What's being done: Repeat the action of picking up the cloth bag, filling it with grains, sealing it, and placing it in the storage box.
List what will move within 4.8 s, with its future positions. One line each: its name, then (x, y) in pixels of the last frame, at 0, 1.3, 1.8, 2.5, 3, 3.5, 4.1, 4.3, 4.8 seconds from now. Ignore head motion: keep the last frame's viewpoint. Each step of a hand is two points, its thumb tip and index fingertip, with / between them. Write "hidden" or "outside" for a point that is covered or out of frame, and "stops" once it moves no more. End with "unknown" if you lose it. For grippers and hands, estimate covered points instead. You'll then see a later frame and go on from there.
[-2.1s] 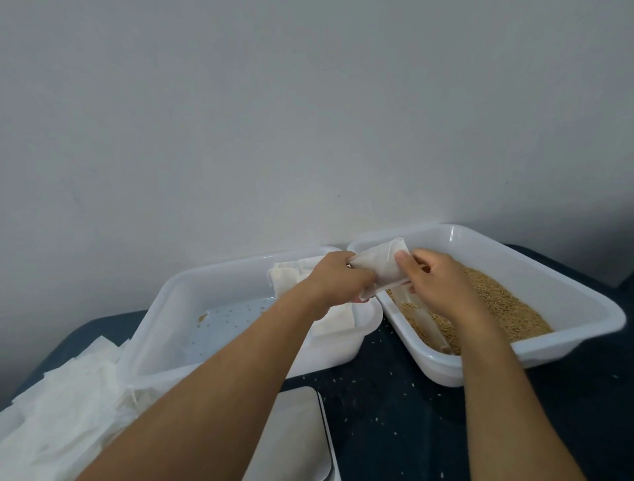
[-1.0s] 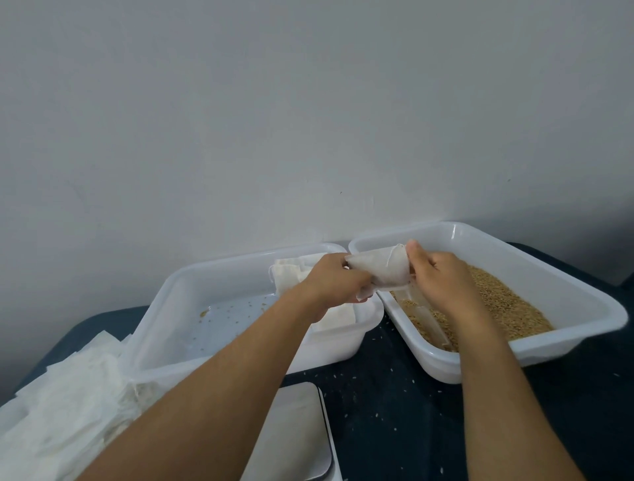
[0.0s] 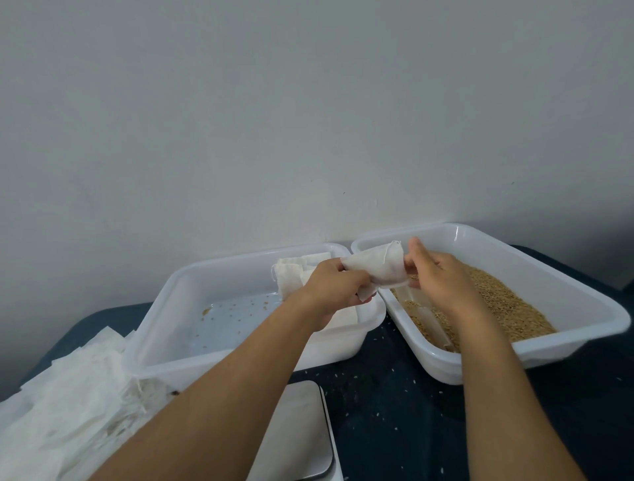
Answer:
white cloth drawstring bag: (376, 267) (269, 337) (267, 388) (280, 413) (287, 411) (287, 411) (287, 411) (287, 411) (240, 320)
left hand: (364, 286)/(370, 281) (291, 369)/(278, 345) (243, 386)/(239, 398) (253, 411)/(243, 394) (226, 387)/(224, 379) (230, 405)/(230, 400) stops
right hand: (411, 237)/(401, 271) (277, 323)/(276, 291) (276, 377)/(278, 394) (290, 403)/(286, 380) (320, 360)/(321, 366) (323, 369)/(319, 377) (299, 364)/(299, 382) (287, 379)/(290, 385) (247, 282)/(249, 290)

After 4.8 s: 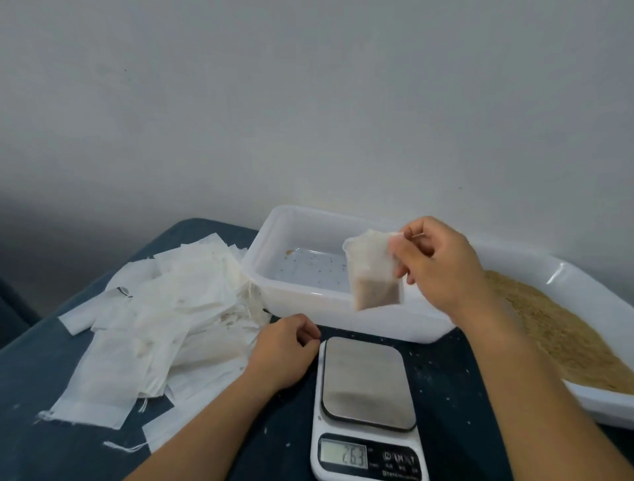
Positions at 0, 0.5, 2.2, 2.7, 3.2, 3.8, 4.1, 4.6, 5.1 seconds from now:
white cloth drawstring bag: (373, 270) (366, 260) (375, 254) stops
white cloth drawstring bag: hidden hidden (192, 291) (189, 285) (314, 290) (374, 336) (358, 342) (352, 344) (344, 345)
right hand: (393, 237)/(396, 245) (381, 248)/(377, 249) (209, 305)/(203, 298) (209, 288)/(211, 296) (347, 296)/(345, 309) (383, 335)/(387, 350) (374, 339)/(378, 358) (372, 348)/(370, 342) (368, 365)/(351, 344)

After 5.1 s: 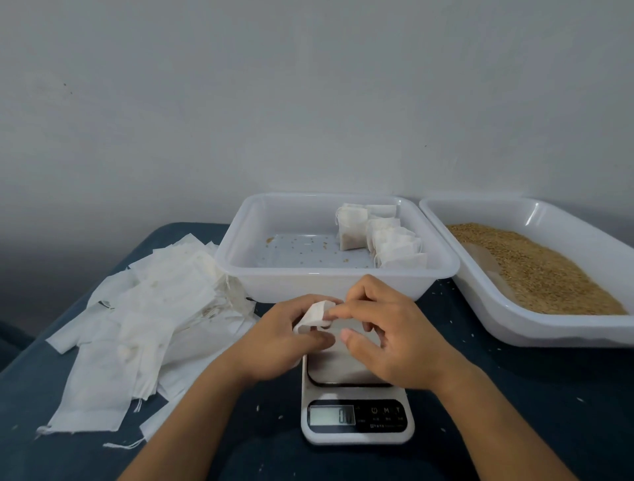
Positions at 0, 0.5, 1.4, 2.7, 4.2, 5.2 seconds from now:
white cloth drawstring bag: (315, 316) (316, 322) (326, 299) (361, 310) (361, 312) (303, 298)
clear plastic scoop: (486, 266) (486, 266) (486, 266) (486, 266) (492, 254) (426, 205)
left hand: (330, 337)/(346, 311) (326, 346)/(336, 335) (312, 309)/(320, 317) (379, 338)/(378, 315) (383, 328)/(380, 313) (328, 312)/(317, 296)
right hand: (339, 331)/(322, 314) (337, 322)/(333, 324) (339, 320)/(341, 313) (401, 269)/(390, 265) (488, 251)/(512, 261) (451, 229)/(454, 223)

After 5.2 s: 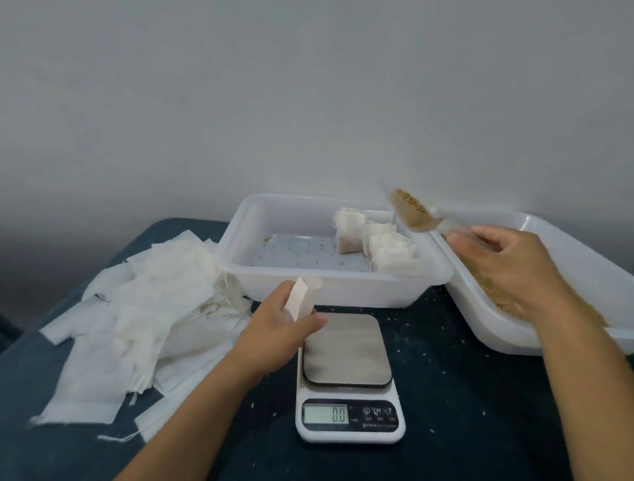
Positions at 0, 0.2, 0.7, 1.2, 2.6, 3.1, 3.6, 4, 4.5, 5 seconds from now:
white cloth drawstring bag: (301, 300) (292, 296) (297, 305) (302, 312) (300, 322) (330, 306) (339, 299) (339, 296) (325, 286) (343, 278)
clear plastic scoop: (424, 215) (377, 270) (367, 289) (355, 289) (303, 237) (328, 223) (365, 209) (392, 202) (480, 224) (482, 276)
left hand: (325, 314)/(315, 298) (311, 309)/(304, 297) (310, 317)/(302, 308) (318, 321)/(309, 308) (326, 333)/(337, 315) (325, 305)/(330, 290) (338, 318)/(335, 297) (345, 322)/(345, 298) (327, 310)/(329, 303) (343, 295)/(345, 286)
right hand: (447, 239)/(449, 233) (417, 291)/(408, 267) (410, 296)/(399, 271) (394, 291)/(387, 268) (314, 306)/(335, 294) (335, 292)/(354, 293) (348, 280)/(371, 287) (351, 275)/(379, 285) (477, 248)/(493, 242) (485, 253)/(489, 241)

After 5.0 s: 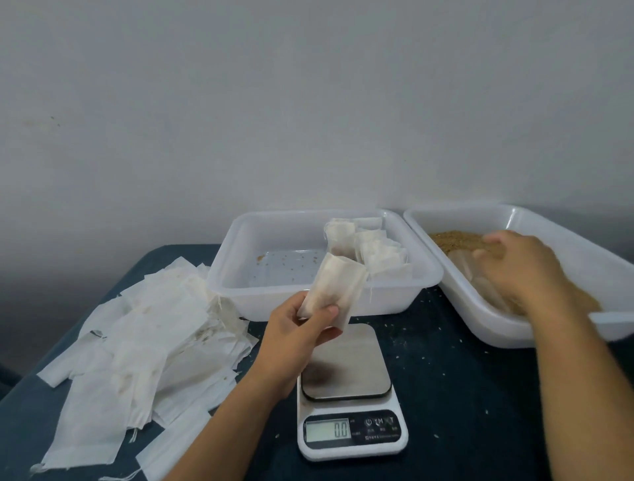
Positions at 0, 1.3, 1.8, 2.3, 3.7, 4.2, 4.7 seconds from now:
white cloth drawstring bag: (334, 291) (455, 228) (456, 232) (448, 226) (348, 282) (353, 281) (423, 210)
left hand: (335, 307)/(337, 298) (447, 230)/(447, 226) (448, 232)/(447, 228) (440, 233)/(444, 227) (355, 311)/(352, 293) (363, 303)/(358, 290) (416, 222)/(415, 217)
right hand: (472, 251)/(476, 238) (479, 213)/(469, 236) (489, 208)/(479, 245) (475, 210)/(468, 224) (359, 268)/(359, 279) (369, 263)/(367, 264) (445, 207)/(433, 219)

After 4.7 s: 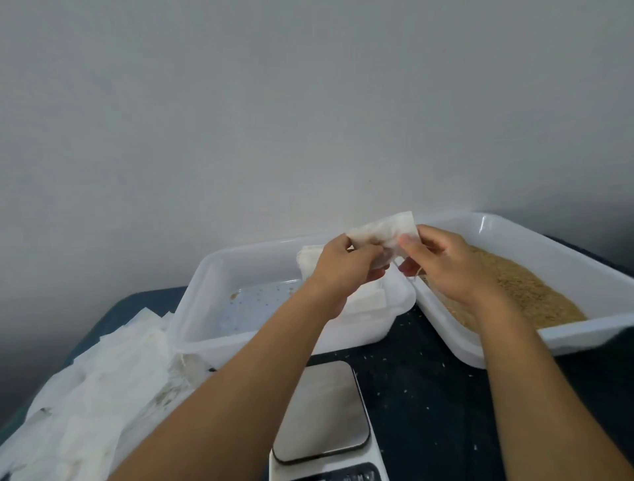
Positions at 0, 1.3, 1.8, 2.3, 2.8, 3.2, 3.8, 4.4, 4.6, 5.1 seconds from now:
white cloth drawstring bag: (383, 236) (413, 248) (398, 252) (337, 317) (311, 359) (315, 387) (320, 390) stops
left hand: (378, 250)/(377, 243) (411, 261)/(406, 253) (408, 268)/(400, 257) (351, 346)/(345, 329) (305, 379)/(298, 351) (295, 383)/(288, 360) (285, 379)/(279, 367) (260, 374)/(261, 379) stops
right hand: (402, 232)/(393, 245) (434, 235)/(443, 267) (419, 229)/(415, 233) (337, 291)/(329, 266) (314, 353)/(328, 369) (323, 374)/(328, 379) (342, 355)/(348, 349) (364, 352)/(364, 369) (363, 348)/(362, 363) (328, 350)/(321, 354)

